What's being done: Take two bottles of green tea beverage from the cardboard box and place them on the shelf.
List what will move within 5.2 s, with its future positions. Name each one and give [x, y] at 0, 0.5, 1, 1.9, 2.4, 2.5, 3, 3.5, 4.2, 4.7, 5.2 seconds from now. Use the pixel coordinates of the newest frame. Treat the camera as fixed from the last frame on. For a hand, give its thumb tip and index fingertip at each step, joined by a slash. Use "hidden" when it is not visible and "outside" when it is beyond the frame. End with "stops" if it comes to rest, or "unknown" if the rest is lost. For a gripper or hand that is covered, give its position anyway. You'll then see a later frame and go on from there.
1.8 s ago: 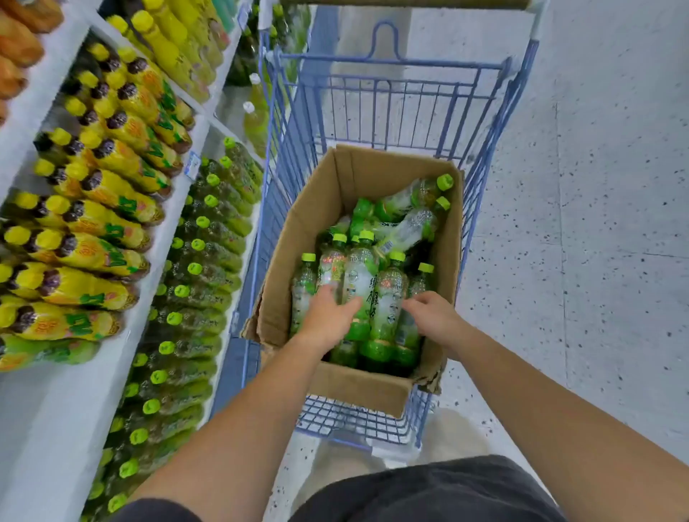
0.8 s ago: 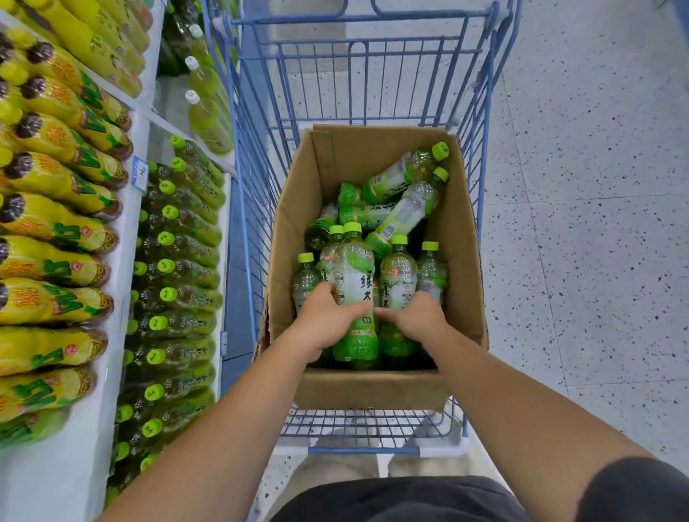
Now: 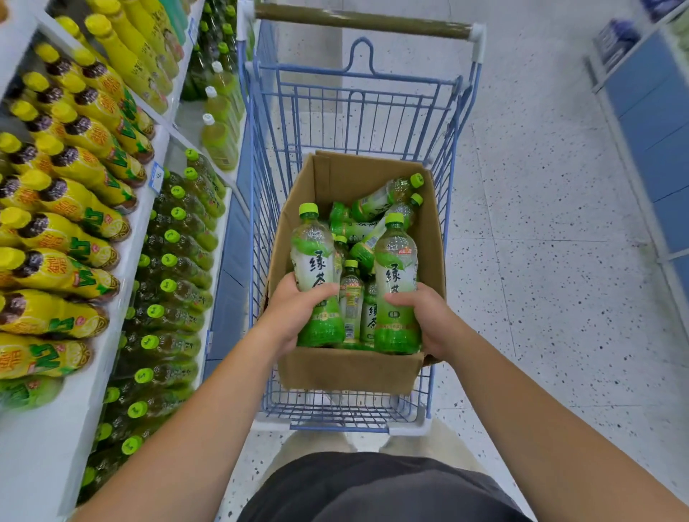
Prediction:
green tea bottle: [315, 278] [300, 326] outside outside outside outside outside outside outside outside outside
green tea bottle: [396, 285] [424, 318] outside outside outside outside outside outside outside outside outside
left hand: [339, 290]/[333, 276] [323, 320]/[304, 304] outside outside outside outside outside outside outside outside outside
right hand: [380, 301]/[377, 287] [377, 314]/[377, 292] [280, 476]/[276, 456] outside outside outside outside outside outside outside outside

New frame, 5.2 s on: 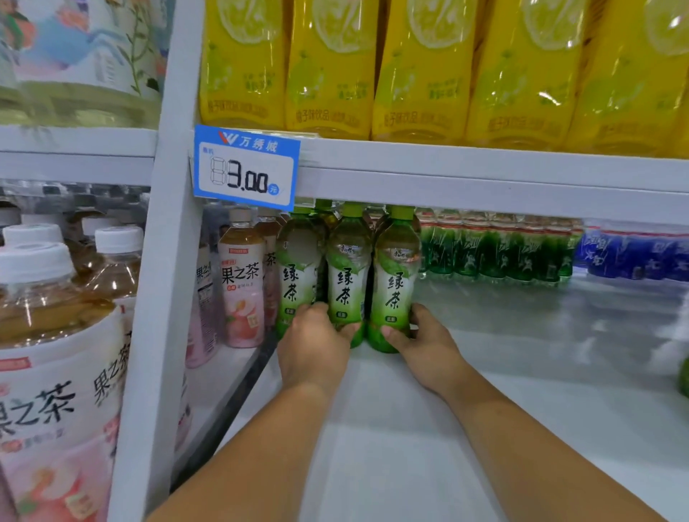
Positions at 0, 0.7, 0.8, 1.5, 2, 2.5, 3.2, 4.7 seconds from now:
green tea bottle: [348, 274] [348, 277] [347, 276] [358, 295] stops
green tea bottle: [394, 280] [393, 280] [394, 281] [410, 299] stops
left hand: [359, 320]/[335, 322] [354, 321]/[330, 311] [354, 325]/[330, 315] [377, 416]/[347, 377] unknown
right hand: [383, 326]/[393, 306] [393, 320]/[414, 308] [396, 323]/[417, 315] [488, 429]/[478, 411] unknown

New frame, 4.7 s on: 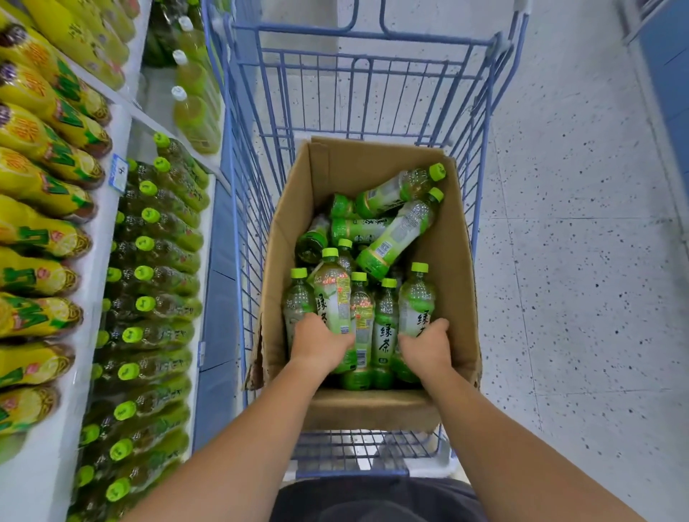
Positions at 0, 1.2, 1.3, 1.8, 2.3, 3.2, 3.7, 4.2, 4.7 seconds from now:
green tea bottle: [333, 307] [323, 334] [320, 343] outside outside outside outside outside outside
green tea bottle: [415, 321] [401, 338] [403, 346] [399, 501] outside outside outside outside outside
left hand: [353, 336]/[330, 337] [341, 336]/[320, 322] [338, 341]/[316, 325] outside outside outside outside outside outside
right hand: [403, 338]/[430, 332] [370, 356]/[381, 333] [371, 358]/[381, 338] [358, 505]/[358, 477] outside outside outside outside outside

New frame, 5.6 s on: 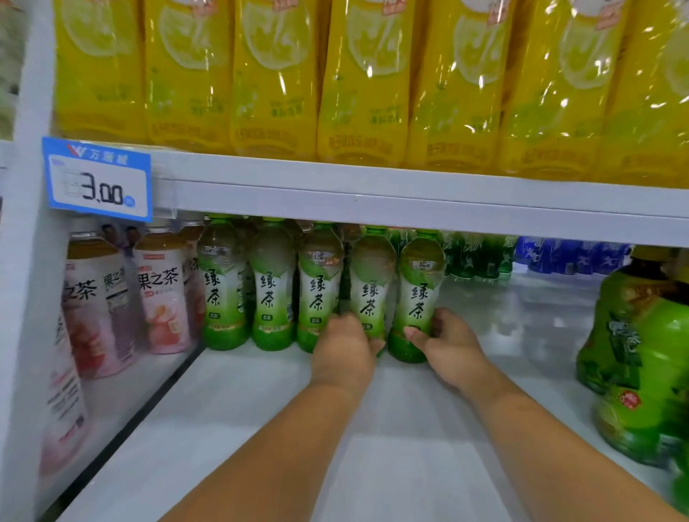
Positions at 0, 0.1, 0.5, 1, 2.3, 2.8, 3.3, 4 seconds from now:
green tea bottle: [371, 291] [371, 288] [370, 282] [369, 281] [370, 316] stops
green tea bottle: [417, 296] [416, 295] [417, 288] [414, 288] [417, 317] stops
left hand: [379, 337]/[354, 329] [379, 335]/[355, 330] [379, 335]/[355, 335] [381, 335]/[352, 328] [395, 502]/[362, 448] unknown
right hand: [402, 330]/[413, 317] [402, 328]/[412, 316] [403, 325]/[409, 312] [406, 326]/[411, 312] [482, 506]/[477, 463] unknown

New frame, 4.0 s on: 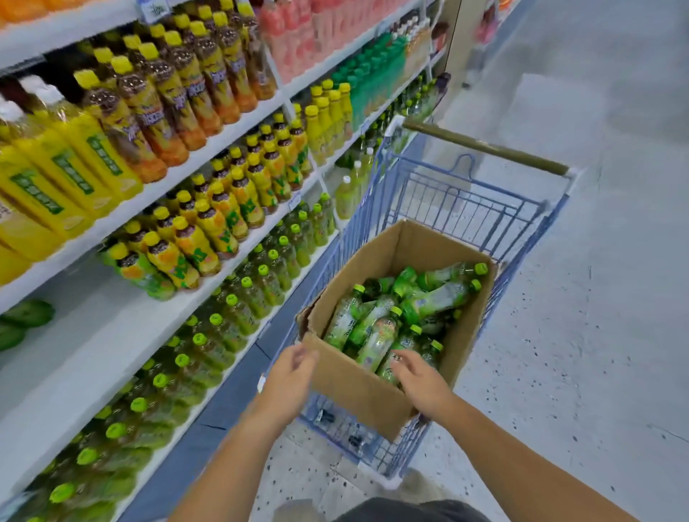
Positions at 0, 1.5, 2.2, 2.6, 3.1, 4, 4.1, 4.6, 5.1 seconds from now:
green tea bottle: [379, 340] [378, 346] [381, 344] [371, 332] [369, 300] [191, 357] [132, 386] outside outside
green tea bottle: [401, 353] [398, 363] [404, 359] [406, 352] [419, 334] [277, 328] [225, 345] outside [34, 372]
left hand: [317, 346]/[311, 340] [376, 364]/[359, 358] [385, 363]/[379, 361] [374, 354]/[370, 347] [375, 324]/[369, 314] [209, 364]/[195, 357] [160, 387]/[146, 381] outside outside
right hand: [392, 357]/[395, 348] [386, 366]/[395, 372] [390, 353]/[401, 361] [394, 345]/[399, 354] [402, 339]/[416, 339] [262, 349]/[273, 326] [218, 363]/[229, 340] outside/[4, 419] [44, 392]/[45, 373]

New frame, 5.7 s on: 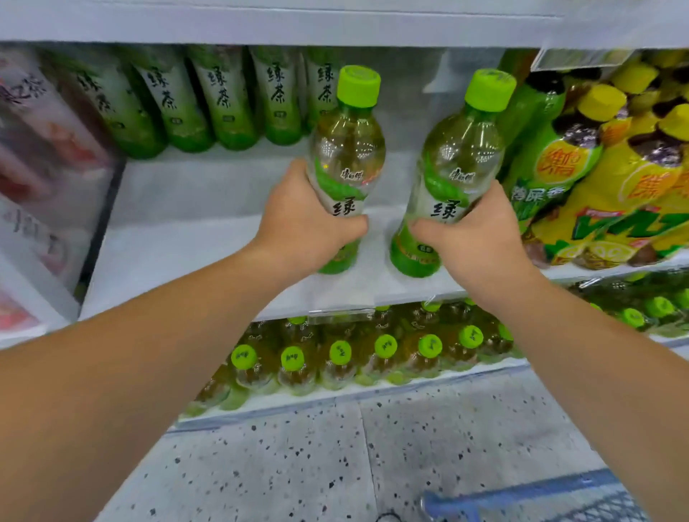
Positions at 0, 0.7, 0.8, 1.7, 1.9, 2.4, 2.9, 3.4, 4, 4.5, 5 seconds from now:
green tea bottle: [344, 172] [351, 160] [357, 138] [384, 85] [382, 85] [384, 75] [383, 78] [368, 100] stops
green tea bottle: [449, 178] [437, 165] [429, 141] [426, 86] [426, 86] [428, 77] [425, 79] [412, 103] stops
left hand: [366, 218]/[333, 176] [365, 235]/[336, 202] [366, 216]/[336, 190] [382, 130]/[355, 117] [381, 125]/[350, 109] [377, 124]/[351, 109] [376, 123]/[352, 111] [364, 137]/[358, 141] [329, 200]/[322, 207] [339, 377]/[326, 337] unknown
right hand: [408, 226]/[437, 186] [394, 237]/[419, 210] [394, 218]/[422, 191] [404, 139]/[419, 122] [402, 139]/[419, 119] [401, 130]/[416, 120] [397, 128]/[413, 121] [400, 141]/[408, 139] [396, 213]/[401, 212] [536, 424]/[519, 383] unknown

